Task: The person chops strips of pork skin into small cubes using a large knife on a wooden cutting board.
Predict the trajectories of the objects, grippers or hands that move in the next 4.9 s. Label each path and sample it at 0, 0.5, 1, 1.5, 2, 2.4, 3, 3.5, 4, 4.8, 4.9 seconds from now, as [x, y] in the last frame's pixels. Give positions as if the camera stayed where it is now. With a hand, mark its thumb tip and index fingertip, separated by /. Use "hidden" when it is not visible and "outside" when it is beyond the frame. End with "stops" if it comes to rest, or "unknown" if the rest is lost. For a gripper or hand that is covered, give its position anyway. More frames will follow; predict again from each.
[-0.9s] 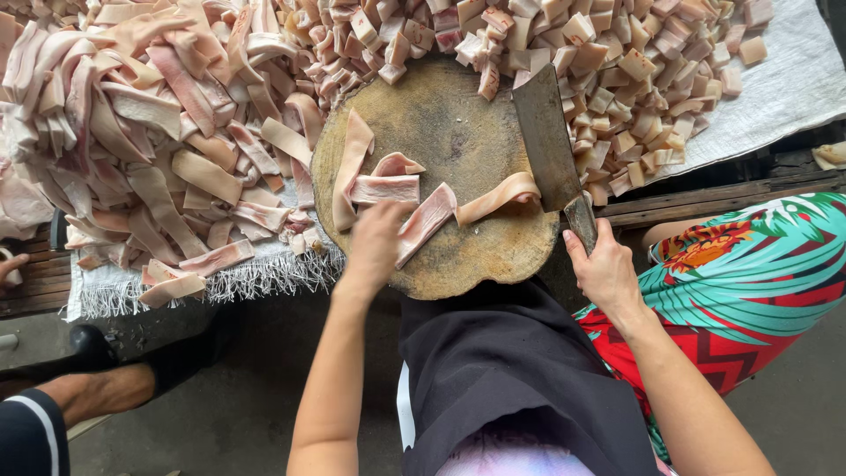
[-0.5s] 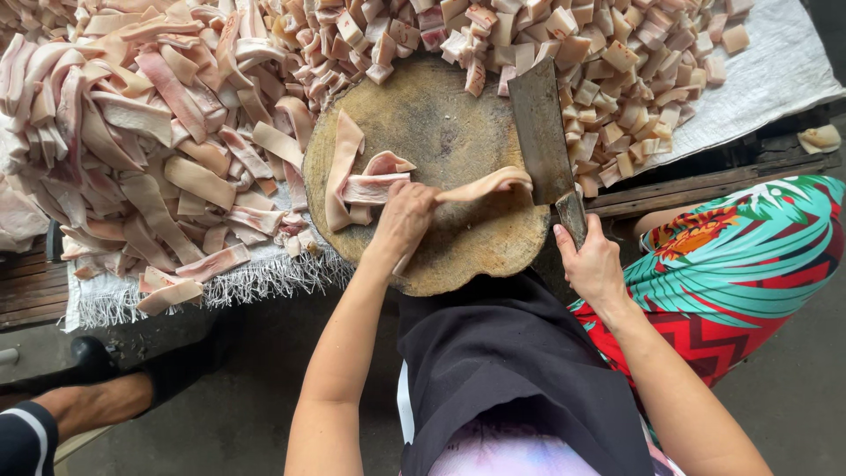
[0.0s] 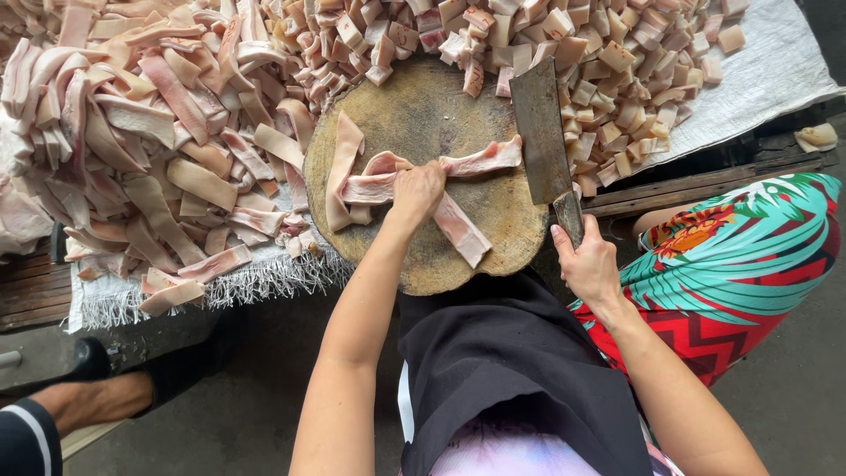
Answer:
large cleaver: [545, 145] [479, 162] [433, 165] [428, 140] [501, 123] [551, 140] [477, 130] [463, 146] [463, 150] [463, 149] [461, 131]
pork skin strip with red spot: [481, 160] [495, 166] [491, 162] [491, 162] [491, 162] [491, 165] [457, 185] [442, 193] [454, 178] [451, 170] [453, 168]
flat pink pork skin strip: [459, 227] [459, 227] [459, 227] [459, 227] [403, 216] [373, 239] stops
left hand: [446, 166]/[434, 177] [443, 179]/[420, 164] [429, 189]/[425, 180] [433, 192]/[425, 185] [380, 206]/[377, 199] [463, 172]/[450, 156] [423, 212]/[414, 206] [417, 212]/[410, 207] [428, 193]/[422, 190] [429, 182]/[426, 179] [431, 182]/[429, 177]
right hand: [554, 227]/[566, 226] [522, 241]/[533, 226] [476, 221]/[494, 210] [473, 213]/[490, 198] [532, 219]/[548, 213] [569, 233]/[585, 225] [518, 216]/[534, 199] [505, 213]/[524, 202] [498, 215]/[518, 204] [506, 225]/[522, 214] [507, 219]/[522, 206]

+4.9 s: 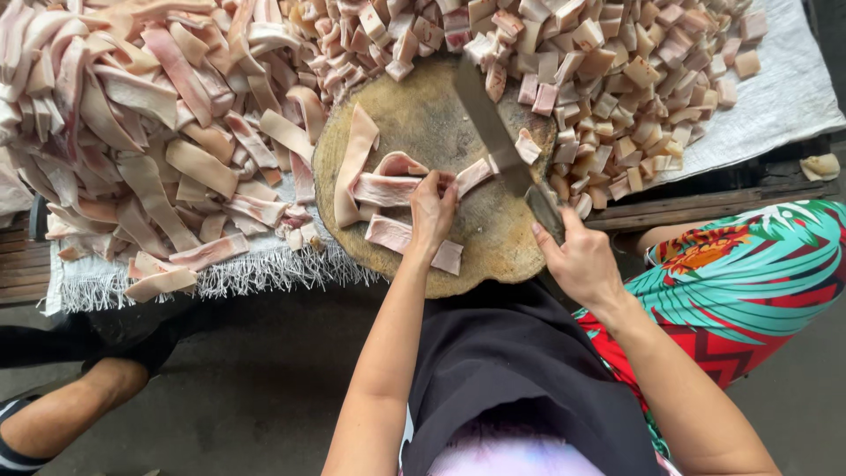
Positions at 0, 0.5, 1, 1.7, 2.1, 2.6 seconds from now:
large cleaver: [496, 136] [477, 161] [566, 167] [538, 159] [534, 172] [518, 150]
pork skin strip with red spot: [478, 172] [488, 162] [492, 165] [485, 107] stops
flat pink pork skin strip: [412, 243] [412, 243] [429, 253] [440, 253] [443, 241] [470, 193]
left hand: [454, 183]/[452, 179] [454, 178]/[449, 170] [427, 251]/[416, 227] [427, 225]/[420, 200] [419, 250]/[410, 242] [433, 207]/[424, 198]
right hand: [536, 229]/[551, 217] [518, 238]/[535, 231] [583, 256]/[597, 250] [565, 246]/[578, 234] [562, 255]/[578, 245] [561, 255]/[576, 236]

